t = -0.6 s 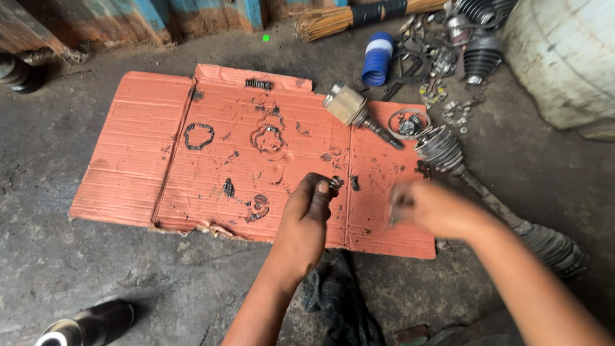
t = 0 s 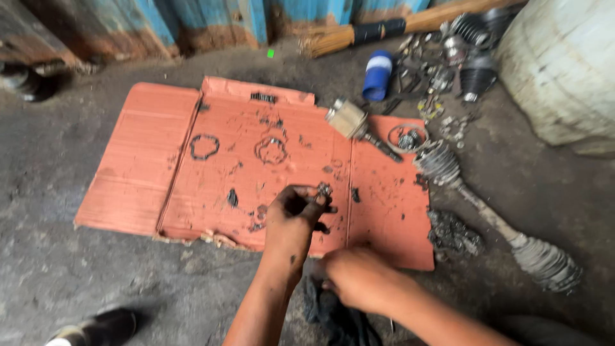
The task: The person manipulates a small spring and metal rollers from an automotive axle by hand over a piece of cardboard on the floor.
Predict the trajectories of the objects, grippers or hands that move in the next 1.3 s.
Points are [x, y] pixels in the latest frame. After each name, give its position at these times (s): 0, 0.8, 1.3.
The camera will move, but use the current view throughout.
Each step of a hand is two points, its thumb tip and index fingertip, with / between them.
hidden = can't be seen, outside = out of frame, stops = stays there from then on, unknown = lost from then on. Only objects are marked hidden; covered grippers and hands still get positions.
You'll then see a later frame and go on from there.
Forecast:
small metal coil spring: [324, 190] [338, 197] hidden
dark grey cloth rag: [336, 313] [369, 197] [358, 212]
left hand: [322, 196]/[320, 194] [333, 202]/[333, 200] [347, 206]/[348, 209]
right hand: [329, 290]/[325, 275] [398, 177]/[382, 169] [373, 217]/[362, 200]

